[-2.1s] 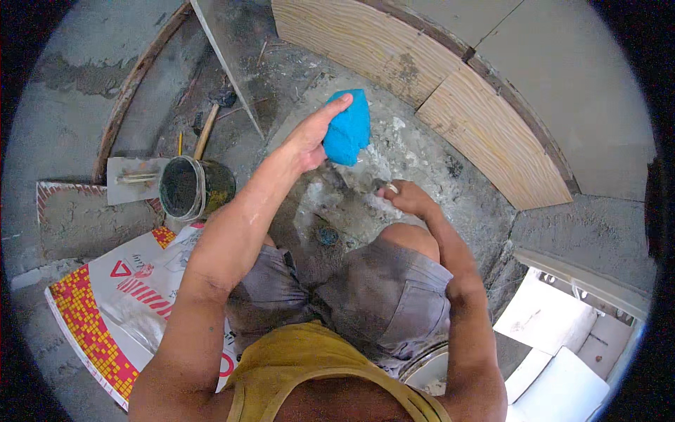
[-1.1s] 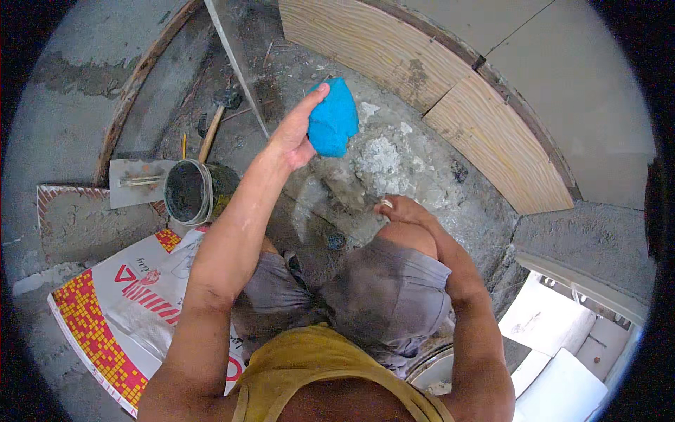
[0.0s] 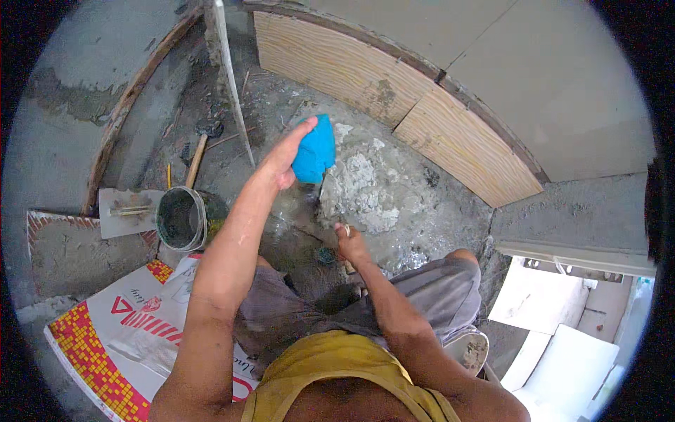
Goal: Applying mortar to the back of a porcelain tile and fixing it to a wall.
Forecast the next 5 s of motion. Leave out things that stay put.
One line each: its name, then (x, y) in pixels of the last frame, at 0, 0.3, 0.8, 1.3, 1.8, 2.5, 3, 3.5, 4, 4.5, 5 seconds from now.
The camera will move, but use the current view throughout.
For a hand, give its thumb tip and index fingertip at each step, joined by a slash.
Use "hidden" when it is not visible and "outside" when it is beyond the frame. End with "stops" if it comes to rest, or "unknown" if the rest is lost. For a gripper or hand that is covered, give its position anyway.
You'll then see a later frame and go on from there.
blue plastic scoop: (314, 150) (342, 166) (343, 158) (327, 160) (335, 151) (341, 158) (350, 167) (318, 152) (300, 142) (286, 132) (301, 141)
pointed trowel with pale handle: (333, 216) (351, 218) (378, 254) (348, 206) (375, 197) (358, 209) (358, 209) (369, 187) (350, 202) (386, 194) (328, 212)
left hand: (314, 118)/(323, 131) (348, 137)/(350, 146) (348, 131)/(351, 140) (332, 134)/(333, 143) (339, 125)/(341, 132) (350, 137)/(347, 139) (357, 161)/(350, 149) (319, 129)/(323, 135) (294, 116)/(302, 123) (277, 107)/(289, 112) (295, 116)/(305, 121)
right hand: (336, 225)/(343, 233) (354, 215)/(347, 231) (366, 262)/(367, 262) (339, 222)/(353, 213) (382, 223)/(387, 206) (367, 233)/(371, 222) (363, 235)/(370, 222) (365, 211)/(376, 199) (342, 221)/(349, 216) (400, 219)/(405, 205) (333, 224)/(345, 219)

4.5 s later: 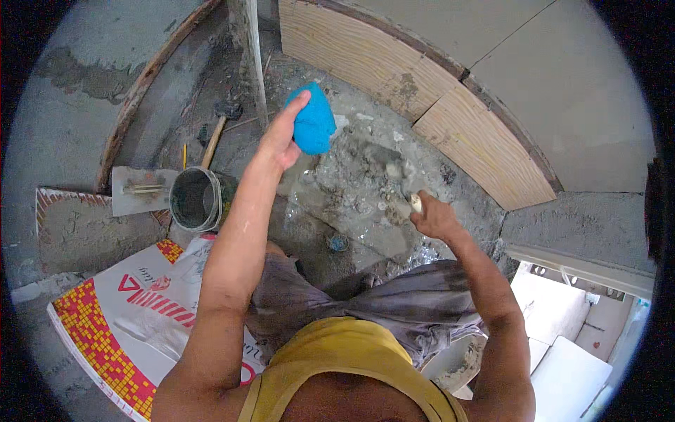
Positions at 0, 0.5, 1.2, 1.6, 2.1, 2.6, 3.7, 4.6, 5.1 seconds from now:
blue plastic scoop: (312, 119) (326, 128) (296, 128) (309, 125) (287, 127) (312, 129) (363, 149) (363, 142) (343, 139)
pointed trowel with pale handle: (404, 188) (345, 202) (295, 183) (342, 176) (308, 181) (347, 161) (391, 203) (406, 207) (383, 199)
left hand: (305, 93)/(315, 99) (323, 104)/(331, 109) (282, 103)/(296, 109) (296, 100)/(310, 106) (276, 108)/(291, 113) (303, 104)/(313, 111) (373, 134)/(365, 128) (375, 125)/(366, 120) (351, 117)/(344, 116)
right hand: (417, 214)/(422, 201) (350, 213)/(361, 210) (289, 162)/(293, 172) (338, 179)/(338, 190) (312, 169)/(306, 182) (349, 163)/(337, 169) (373, 217)/(370, 220) (400, 239)/(409, 228) (380, 220)/(392, 216)

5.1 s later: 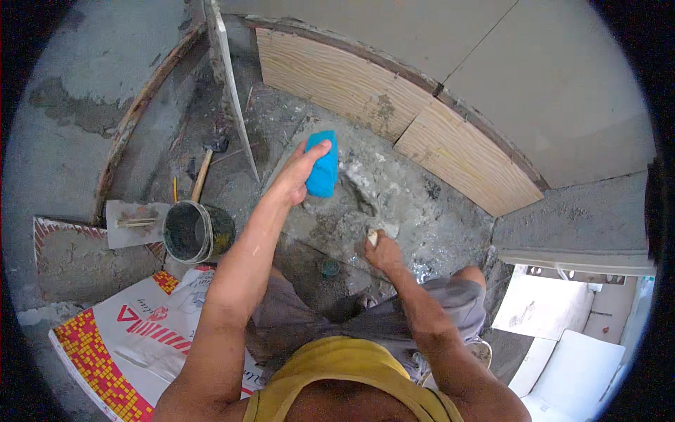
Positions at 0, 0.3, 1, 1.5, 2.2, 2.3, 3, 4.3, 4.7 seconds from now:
blue plastic scoop: (322, 165) (317, 161) (317, 163) (318, 157) (301, 151) (300, 151) (292, 157) (361, 161) (367, 169)
pointed trowel with pale handle: (368, 219) (370, 251) (374, 215) (363, 213) (366, 227) (373, 229) (328, 209) (389, 201) (380, 203)
right hand: (367, 241)/(379, 235) (352, 261)/(353, 265) (386, 239)/(389, 226) (373, 237)/(378, 228) (370, 249)/(380, 238) (376, 250)/(385, 237) (323, 217)/(324, 223) (388, 208)/(389, 216) (382, 227)/(390, 216)

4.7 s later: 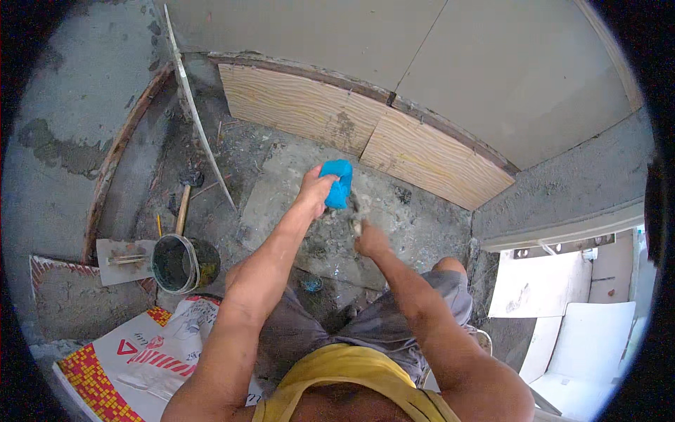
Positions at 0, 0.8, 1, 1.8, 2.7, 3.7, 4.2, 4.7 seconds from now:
blue plastic scoop: (336, 184) (269, 173) (266, 169) (266, 169) (268, 170) (271, 178) (271, 174) (261, 172)
pointed trowel with pale handle: (356, 215) (329, 221) (314, 250) (300, 245) (361, 186) (325, 238) (364, 214) (348, 215)
left hand: (343, 177)/(337, 166) (267, 157)/(263, 152) (264, 154)/(262, 150) (253, 157)/(254, 153) (259, 154)/(262, 151) (265, 160)/(268, 157) (266, 156)/(268, 154) (253, 155)/(258, 152)
right hand: (361, 238)/(367, 226) (339, 250)/(345, 237) (327, 267)/(333, 254) (294, 250)/(296, 256) (367, 209)/(370, 210) (315, 249)/(319, 251) (369, 237)/(375, 224) (363, 245)/(366, 230)

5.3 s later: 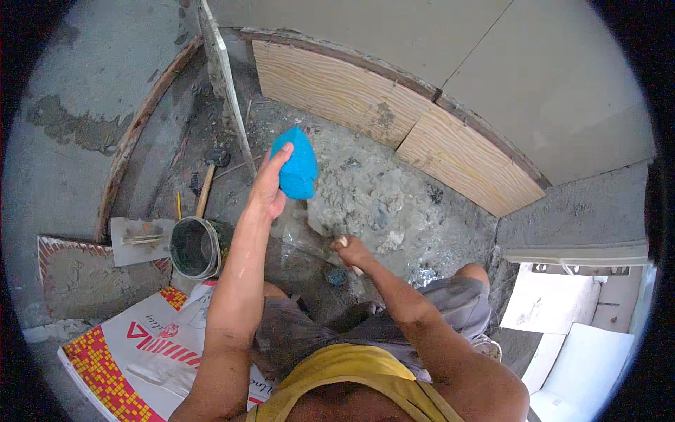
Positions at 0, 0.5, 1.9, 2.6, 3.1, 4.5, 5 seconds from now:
blue plastic scoop: (296, 164) (289, 165) (309, 168) (315, 166) (312, 159) (297, 171) (303, 169)
pointed trowel with pale handle: (329, 233) (304, 208) (381, 215) (364, 234) (362, 254) (370, 205) (403, 186)
left hand: (290, 146)/(295, 143) (280, 148)/(286, 144) (298, 149)/(300, 146) (310, 148)/(313, 144) (302, 142)/(304, 139) (292, 156)/(290, 150) (296, 155)/(293, 148)
right hand: (336, 245)/(341, 249) (298, 214)/(302, 221) (387, 242)/(390, 232) (358, 255)/(369, 245) (368, 267)/(375, 258) (371, 229)/(378, 219) (407, 215)/(409, 199)

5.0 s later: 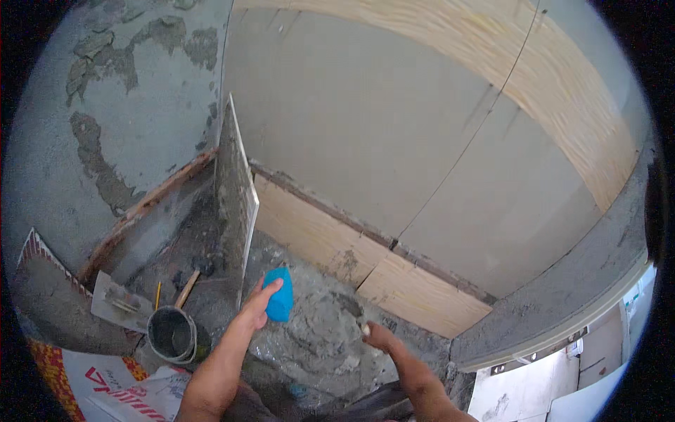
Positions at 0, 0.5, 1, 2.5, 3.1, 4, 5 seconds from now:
blue plastic scoop: (278, 294) (276, 295) (273, 297) (284, 300) (272, 289) (274, 296) (294, 317)
pointed trowel with pale handle: (358, 316) (330, 343) (315, 351) (331, 376) (300, 347) (303, 354) (310, 353)
right hand: (360, 340)/(363, 327) (339, 364)/(346, 353) (302, 362)/(304, 363) (313, 376)/(314, 379) (297, 363)/(308, 358) (306, 356)/(302, 363) (320, 352)/(322, 356)

